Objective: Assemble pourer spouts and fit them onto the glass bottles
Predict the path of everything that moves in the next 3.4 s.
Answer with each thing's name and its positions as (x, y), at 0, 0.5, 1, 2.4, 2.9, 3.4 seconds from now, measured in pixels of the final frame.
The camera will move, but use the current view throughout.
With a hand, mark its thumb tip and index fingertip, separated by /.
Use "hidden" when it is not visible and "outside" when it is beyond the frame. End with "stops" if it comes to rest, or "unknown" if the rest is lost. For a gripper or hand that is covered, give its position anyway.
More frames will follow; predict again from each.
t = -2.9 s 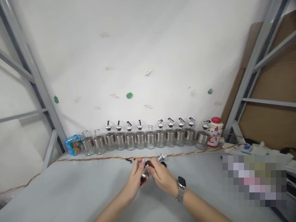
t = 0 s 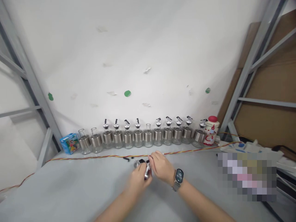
chrome pourer spout with black stopper: (147, 171) (142, 165) (150, 163) (144, 163) (141, 165) (142, 161)
left hand: (151, 173)/(148, 172) (149, 169)/(143, 167) (150, 170)/(147, 162) (141, 159)/(142, 166) (138, 155)/(140, 165) (139, 158)/(141, 165)
right hand: (149, 158)/(148, 164) (156, 149)/(154, 152) (150, 153)/(153, 163) (144, 152)/(147, 166) (142, 162)/(145, 168) (142, 155)/(143, 164)

